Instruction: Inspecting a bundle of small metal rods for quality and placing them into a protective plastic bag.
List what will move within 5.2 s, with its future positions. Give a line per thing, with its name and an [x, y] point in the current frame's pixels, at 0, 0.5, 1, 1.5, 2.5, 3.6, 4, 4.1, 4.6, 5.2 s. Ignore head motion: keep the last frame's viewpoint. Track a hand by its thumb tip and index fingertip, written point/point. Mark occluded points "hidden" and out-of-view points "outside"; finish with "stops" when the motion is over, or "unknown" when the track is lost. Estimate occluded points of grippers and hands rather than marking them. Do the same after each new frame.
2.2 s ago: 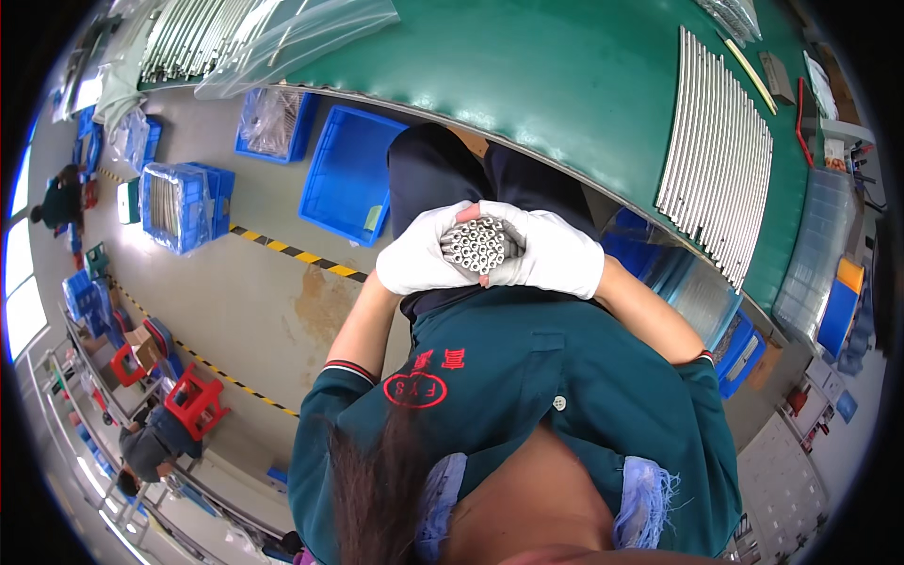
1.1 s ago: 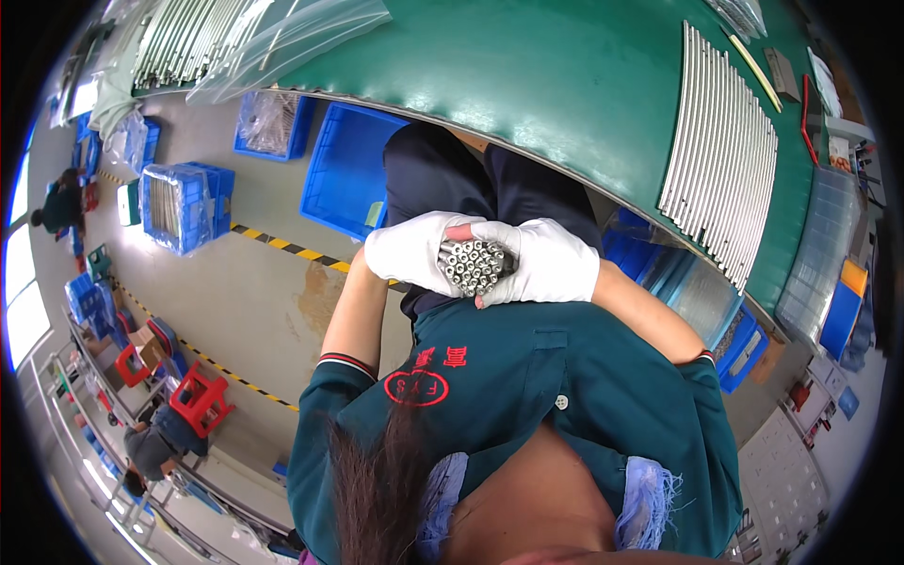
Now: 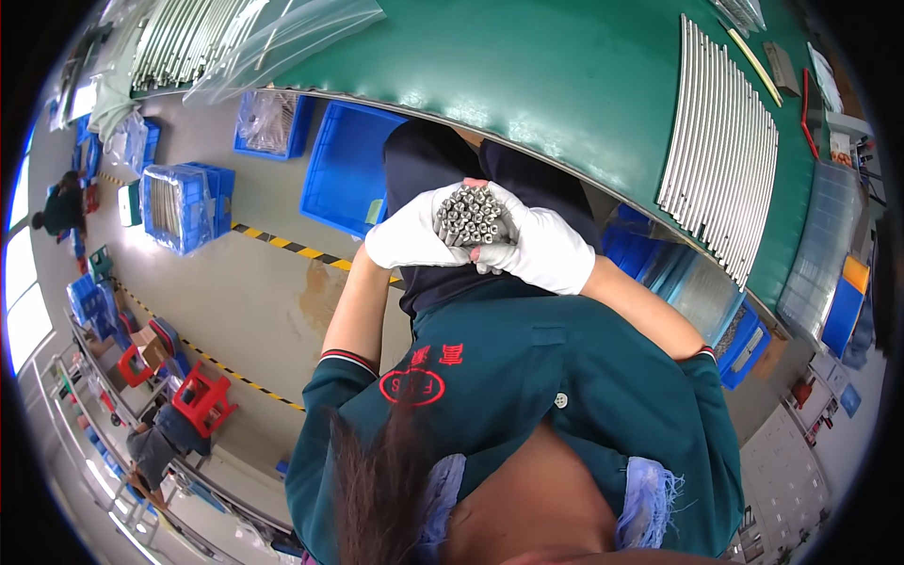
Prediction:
bundle of metal rods: [469, 218] [466, 245] [476, 242] [481, 252] [370, 220] outside outside outside [610, 45] [615, 45]
clear plastic bag: [282, 35] [282, 35] [282, 35] [282, 35] [282, 35] [282, 35] [282, 35] [282, 35] [282, 35] outside
left hand: [469, 264]/[488, 196] [459, 285]/[484, 227] [470, 281]/[493, 221] [489, 282]/[491, 231] [330, 187]/[341, 184] outside outside outside [343, 31]/outside outside
right hand: [467, 258]/[465, 184] [471, 286]/[460, 210] [479, 281]/[470, 210] [482, 288]/[473, 210] [523, 245]/[511, 202] [487, 39]/outside [513, 14]/outside [533, 24]/outside [616, 51]/[579, 30] [624, 56]/[585, 33]

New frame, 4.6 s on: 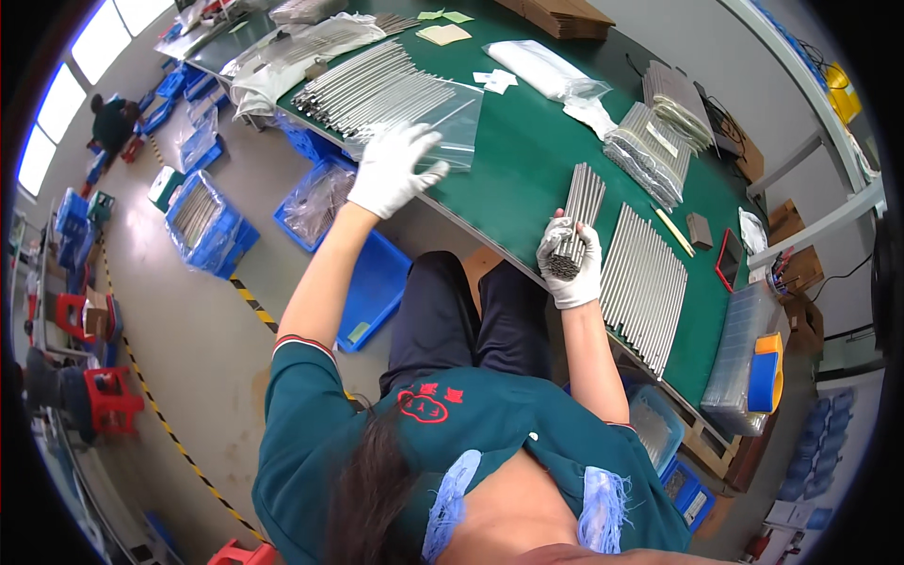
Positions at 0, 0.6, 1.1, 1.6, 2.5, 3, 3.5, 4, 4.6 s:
bundle of metal rods: [576, 220] [579, 220] [576, 221] [577, 222] [563, 206] [538, 201] [535, 208] stops
clear plastic bag: [424, 124] [474, 158] [478, 156] [478, 157] [508, 136] [527, 118] [555, 191] [557, 211] [547, 228]
left hand: [443, 168]/[437, 137] [486, 167]/[479, 147] [501, 214]/[478, 189] [480, 188]/[475, 186] [518, 171]/[518, 165] [534, 111]/[530, 106] [571, 291]/[595, 280] [575, 291]/[597, 270] [512, 264]/[517, 296]
right hand: [579, 223]/[562, 210] [583, 226]/[564, 212] [579, 226]/[561, 212] [579, 226]/[560, 212] [550, 236]/[534, 214] [526, 229]/[516, 220] [556, 227]/[535, 214] [536, 224]/[534, 222] [549, 249]/[576, 218]

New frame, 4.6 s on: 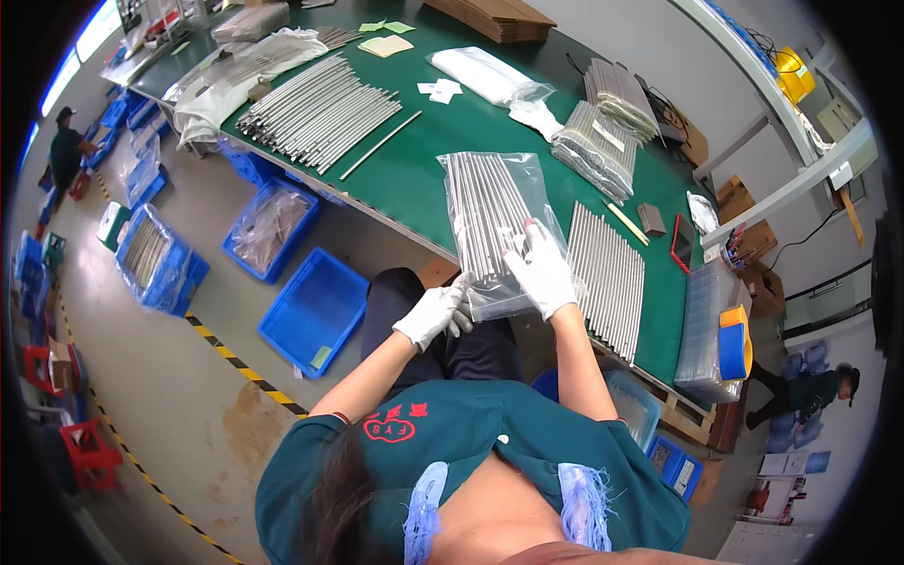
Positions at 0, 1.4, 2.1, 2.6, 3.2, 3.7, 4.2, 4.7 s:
bundle of metal rods: [489, 216] [480, 203] [472, 198] [456, 202] stops
clear plastic bag: [501, 233] [468, 222] [468, 213] [452, 217] [451, 225] [455, 228] [449, 224] [448, 222]
left hand: [470, 273]/[478, 304] [438, 287]/[442, 270] [473, 253]/[492, 222] [456, 274]/[473, 229] [452, 282]/[470, 237] [458, 274]/[455, 212] [426, 256]/[447, 213] [452, 278]/[460, 223]
right hand: [505, 253]/[529, 219] [496, 291]/[471, 324] [461, 265]/[439, 295] [457, 291]/[429, 329] [444, 305]/[429, 337] [452, 302]/[431, 333] [436, 293]/[416, 319] [445, 297]/[423, 320]

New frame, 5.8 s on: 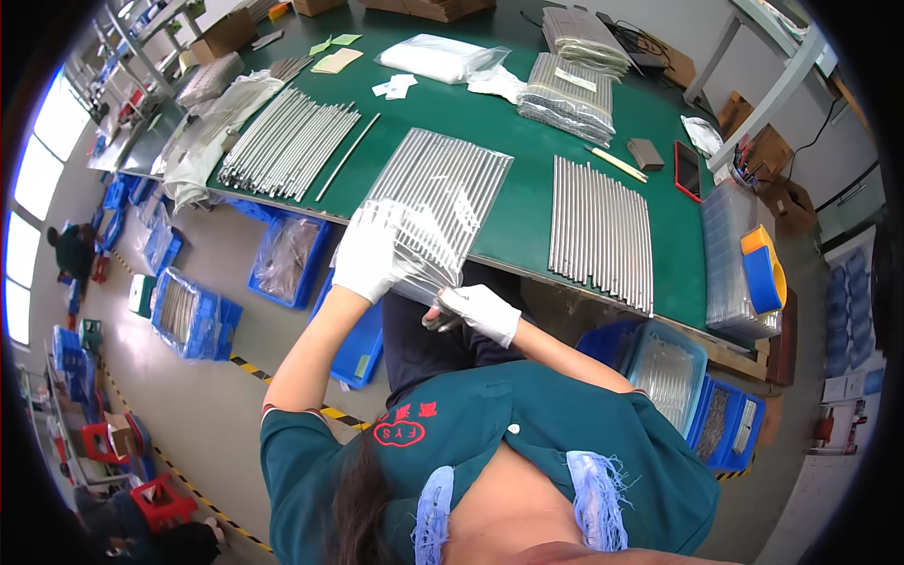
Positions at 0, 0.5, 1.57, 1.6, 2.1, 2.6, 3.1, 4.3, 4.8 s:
bundle of metal rods: [602, 232] [602, 232] [592, 245] [593, 246] [584, 270] [589, 266] [569, 263] [557, 172] [563, 178]
left hand: [420, 260]/[406, 208] [436, 230]/[401, 191] [586, 177]/[580, 161] [588, 177]/[581, 163] [590, 210]/[576, 192] [510, 277]/[554, 241] [567, 302]/[603, 301] [589, 180]/[576, 153] [348, 221]/[305, 204]
right hand: [439, 288]/[428, 317] [437, 288]/[425, 317] [599, 192]/[600, 177] [601, 192]/[602, 177] [593, 211]/[597, 201] [645, 323]/[642, 265] [572, 289]/[571, 249] [505, 202]/[520, 163] [527, 190]/[533, 187]

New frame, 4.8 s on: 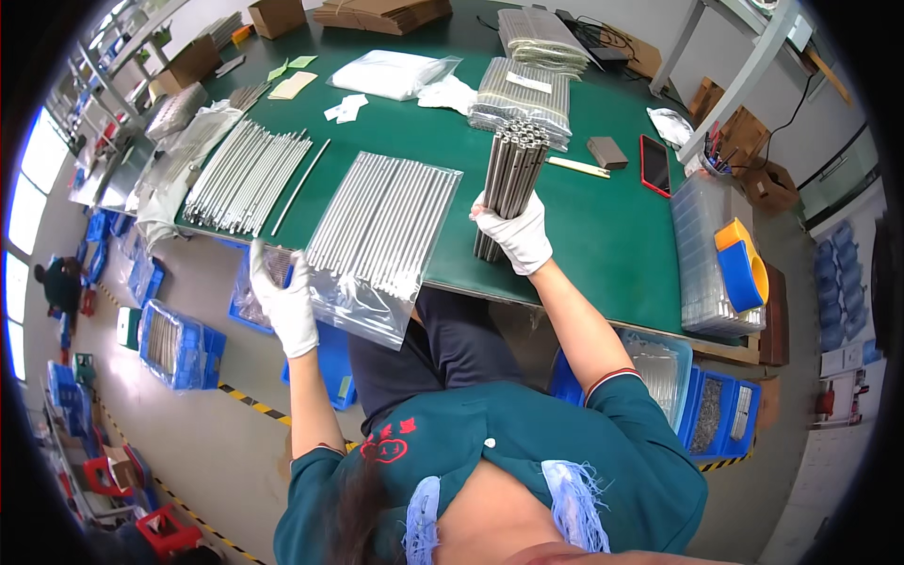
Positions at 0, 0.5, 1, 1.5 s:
clear plastic bag: [377, 246] [371, 246] [353, 242] [353, 242]
bundle of metal rods: [508, 191] [508, 189] [512, 191] [444, 287]
left hand: [300, 256]/[259, 242] [312, 261]/[325, 264] [267, 273]/[252, 263] [447, 354]/[430, 298]
right hand: [474, 206]/[481, 203] [473, 202]/[480, 191] [477, 200]/[484, 195] [406, 324]/[412, 309]

